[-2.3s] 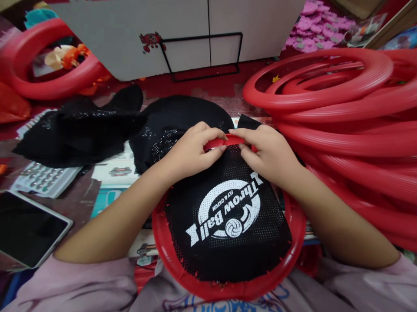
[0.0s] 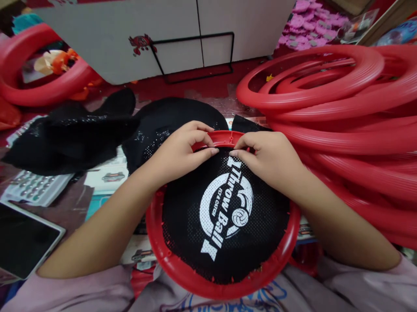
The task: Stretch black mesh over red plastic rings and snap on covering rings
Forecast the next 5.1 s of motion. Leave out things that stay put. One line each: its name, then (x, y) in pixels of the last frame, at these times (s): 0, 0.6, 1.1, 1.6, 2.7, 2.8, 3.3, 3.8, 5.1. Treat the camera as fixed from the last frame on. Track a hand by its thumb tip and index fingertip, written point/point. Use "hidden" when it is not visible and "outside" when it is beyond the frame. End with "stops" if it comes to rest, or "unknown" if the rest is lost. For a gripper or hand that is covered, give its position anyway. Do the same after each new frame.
red ring with black Throw Ball mesh: (223, 215) (232, 217) (232, 218) (231, 219) (230, 221) (230, 221) (230, 222) (216, 224) (220, 222)
left hand: (216, 150)/(212, 152) (212, 145)/(208, 152) (212, 145)/(209, 152) (214, 147)/(214, 153) (217, 147)/(217, 149) (217, 146)/(217, 150) (221, 152)/(219, 150) (204, 162)/(204, 149) (216, 147)/(212, 151)
right hand: (233, 153)/(237, 155) (237, 145)/(244, 152) (237, 147)/(245, 154) (235, 149)/(243, 156) (236, 145)/(240, 152) (236, 144)/(240, 152) (234, 146)/(241, 153) (239, 152)/(243, 157) (241, 149)/(246, 152)

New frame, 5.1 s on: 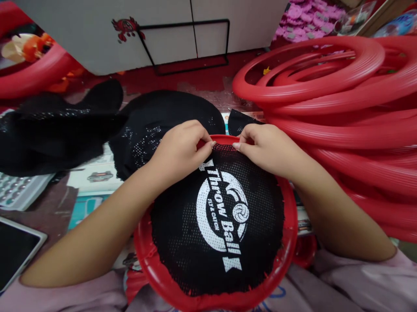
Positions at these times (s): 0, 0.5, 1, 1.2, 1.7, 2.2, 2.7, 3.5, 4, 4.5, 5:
red ring with black Throw Ball mesh: (216, 221) (217, 221) (216, 221) (217, 220) (212, 216) (211, 214) stops
left hand: (212, 142)/(208, 147) (216, 143)/(210, 148) (214, 143)/(210, 149) (215, 141)/(216, 144) (208, 147)/(213, 139) (215, 153)/(220, 129) (212, 155)/(229, 139) (213, 154)/(225, 141) (212, 151)/(222, 136) (211, 150)/(220, 133) (212, 152)/(219, 131)
right hand: (238, 145)/(243, 148) (238, 144)/(241, 147) (235, 142)/(239, 146) (235, 142)/(239, 146) (240, 140)/(243, 146) (237, 144)/(240, 150) (240, 135)/(239, 142) (238, 132)/(237, 139) (246, 137)/(245, 144) (248, 137)/(248, 147) (249, 133)/(248, 141)

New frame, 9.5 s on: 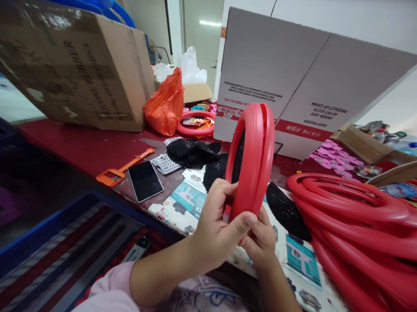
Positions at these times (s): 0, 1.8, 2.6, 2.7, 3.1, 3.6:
red ring with black Throw Ball mesh: (246, 166) (175, 281) (188, 265) (188, 265) (187, 287) (197, 282)
red plastic covering ring: (263, 165) (183, 262) (192, 248) (192, 248) (190, 271) (201, 263)
left hand: (253, 218)/(250, 194) (150, 285)/(158, 243) (173, 236)/(175, 241) (176, 237)/(171, 246) (182, 301)/(183, 258) (202, 293)/(191, 266)
right hand: (239, 242)/(232, 212) (211, 274)/(226, 276) (202, 269)/(207, 266) (200, 270)/(205, 267) (213, 280)/(209, 293) (206, 277)/(215, 275)

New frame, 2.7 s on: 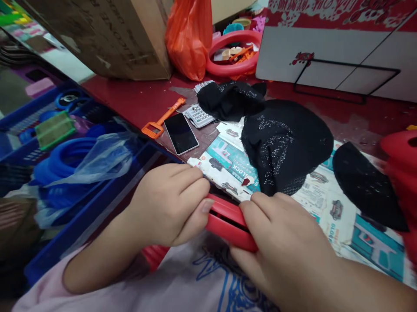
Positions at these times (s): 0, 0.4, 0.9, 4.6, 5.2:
red ring with black Throw Ball mesh: (225, 229) (224, 248) (236, 246) (210, 228) (232, 244)
red plastic covering ring: (228, 211) (227, 233) (239, 228) (215, 208) (236, 232)
left hand: (209, 200)/(205, 205) (220, 261)/(218, 221) (242, 267)/(228, 228) unknown
right hand: (238, 233)/(244, 233) (253, 247)/(248, 258) (246, 242)/(256, 242) (254, 247)/(257, 242) (257, 258)/(260, 252)

